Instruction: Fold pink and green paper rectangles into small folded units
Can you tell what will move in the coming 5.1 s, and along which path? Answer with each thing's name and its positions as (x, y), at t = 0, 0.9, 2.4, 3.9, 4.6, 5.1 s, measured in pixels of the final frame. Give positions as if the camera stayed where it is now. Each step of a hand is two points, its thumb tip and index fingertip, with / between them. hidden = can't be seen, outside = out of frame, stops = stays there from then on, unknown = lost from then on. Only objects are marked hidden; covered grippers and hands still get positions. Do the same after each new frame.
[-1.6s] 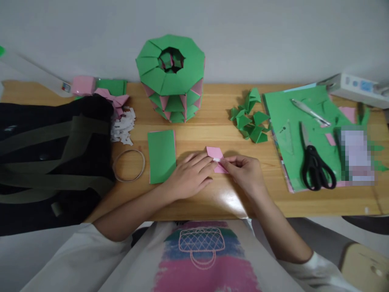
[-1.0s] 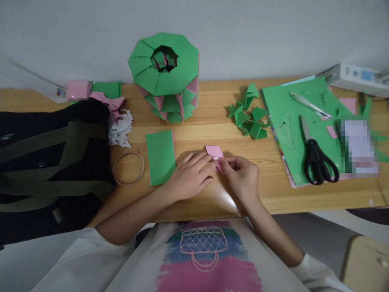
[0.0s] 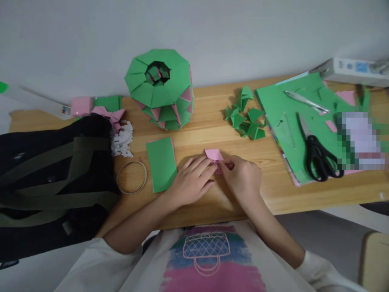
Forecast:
pink folded paper: (215, 159) (215, 160) (250, 127) (230, 93) (228, 96) (233, 90)
left hand: (213, 180)/(216, 167) (212, 180)/(215, 165) (223, 133)/(261, 107) unknown
right hand: (220, 161)/(222, 165) (225, 167)/(214, 161) (293, 134)/(280, 125) (248, 119)/(251, 126) (247, 117)/(247, 125) unknown

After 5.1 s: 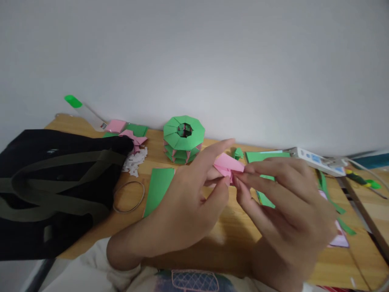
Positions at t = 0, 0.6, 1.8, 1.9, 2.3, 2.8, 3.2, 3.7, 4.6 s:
pink folded paper: (227, 165) (229, 166) (231, 167) (231, 168) (234, 170) (225, 182) (148, 250) (112, 245) (234, 186)
white tape backing strip: hidden hidden hidden hidden hidden (287, 173) (137, 156) hidden hidden
left hand: (227, 180)/(238, 143) (226, 178)/(241, 143) (228, 178)/(244, 149) (229, 180)/(248, 153) (233, 182)/(254, 161) (209, 181)/(222, 163) (140, 245)/(149, 223) (101, 240)/(112, 215) (218, 166)/(229, 158)
right hand: (241, 181)/(238, 182) (243, 183)/(239, 181) (239, 179)/(241, 182) (240, 180)/(243, 181) (240, 182)/(244, 184) (298, 175)/(309, 178) (137, 160)/(137, 161) (118, 156)/(130, 161) (253, 196)/(264, 202)

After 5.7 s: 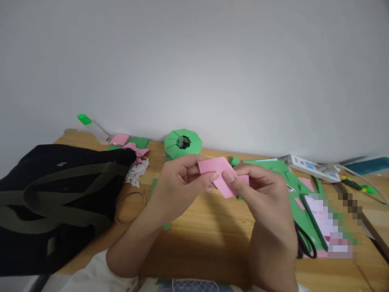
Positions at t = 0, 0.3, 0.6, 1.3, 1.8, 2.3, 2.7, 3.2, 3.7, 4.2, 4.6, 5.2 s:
pink folded paper: (222, 176) (219, 176) (222, 170) (228, 187) (225, 183) (222, 183) (222, 182) (225, 175) (231, 171) (220, 171) (229, 174) (221, 177)
left hand: (221, 176)/(221, 167) (222, 178)/(222, 169) (220, 174)/(223, 160) (212, 168)/(223, 172) (224, 179)/(223, 180) (219, 174)/(220, 182) (220, 174)/(221, 181) (221, 180)/(222, 180) (216, 168)/(220, 177) (221, 176)/(220, 177) (210, 159)/(215, 152) (216, 171)/(216, 169)
right hand: (224, 177)/(225, 186) (227, 174)/(226, 188) (235, 169)/(230, 176) (236, 176)/(231, 174) (229, 177)/(226, 174) (226, 171)/(224, 177) (228, 171)/(224, 175) (231, 173)/(229, 172) (242, 179)/(231, 178) (237, 183)/(226, 182) (232, 178)/(231, 174) (224, 181)/(223, 173)

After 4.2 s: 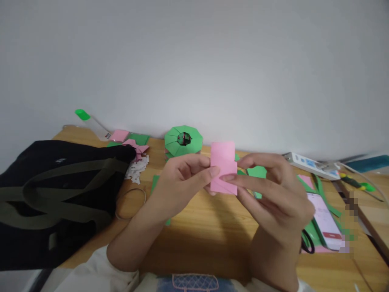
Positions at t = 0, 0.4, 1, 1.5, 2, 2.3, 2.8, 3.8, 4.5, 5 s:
pink folded paper: (223, 168) (232, 171) (223, 174) (216, 179) (211, 180) (216, 184) (214, 196) (227, 167) (227, 172) (228, 183)
left hand: (224, 173)/(223, 174) (212, 156)/(217, 149) (219, 168)/(218, 165) (217, 170)/(220, 166) (216, 161)/(219, 162) (215, 168)/(224, 162) (220, 171)/(220, 155) (220, 167)/(225, 168) (219, 182)/(234, 159) (223, 180)/(229, 186)
right hand: (240, 180)/(229, 179) (235, 175)/(234, 171) (226, 178)/(226, 169) (226, 184)/(217, 175) (221, 185)/(214, 173) (228, 173)/(228, 178) (219, 183)/(223, 199) (229, 170)/(232, 167) (234, 179)/(228, 177) (231, 181)/(233, 173)

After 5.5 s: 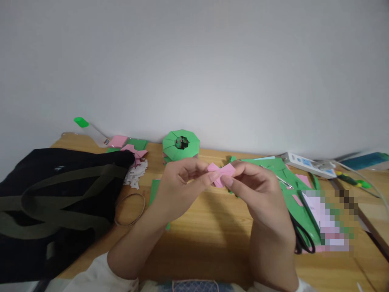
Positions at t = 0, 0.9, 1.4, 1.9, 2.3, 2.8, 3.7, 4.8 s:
pink folded paper: (221, 174) (219, 179) (217, 178) (219, 179) (216, 172) (220, 176) (226, 186) (225, 185)
left hand: (217, 174)/(217, 179) (218, 174)/(217, 185) (217, 176)/(220, 185) (217, 177)/(220, 185) (214, 170)/(218, 176) (215, 175)/(219, 169) (226, 183)/(228, 186) (226, 190)/(223, 185)
right hand: (220, 179)/(225, 185) (227, 172)/(226, 182) (226, 180)/(225, 181) (224, 178)/(224, 182) (221, 174)/(219, 176) (226, 176)/(223, 181) (231, 191)/(227, 188) (230, 184)/(224, 190)

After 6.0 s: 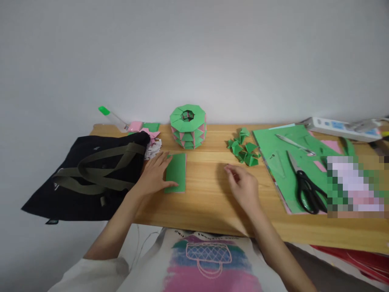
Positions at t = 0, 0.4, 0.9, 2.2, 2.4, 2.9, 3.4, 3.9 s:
pink folded paper: (231, 167) (232, 159) (230, 158) (230, 158) hidden hidden hidden hidden
green paper rectangle: (176, 173) (177, 174) (179, 175) (224, 126) (223, 140) (219, 149) stops
left hand: (177, 183)/(174, 158) (178, 172)/(178, 153) (171, 166)/(176, 168) (212, 119)/(212, 116) (217, 127)/(212, 129) (210, 124)/(212, 122) (213, 128)/(208, 123) (215, 129)/(208, 127)
right hand: (227, 172)/(224, 170) (220, 170)/(216, 167) (188, 177)/(189, 164) (249, 102)/(236, 103) (247, 113)/(237, 109) (226, 127)/(226, 118) (232, 125)/(234, 115) (233, 123)/(234, 118)

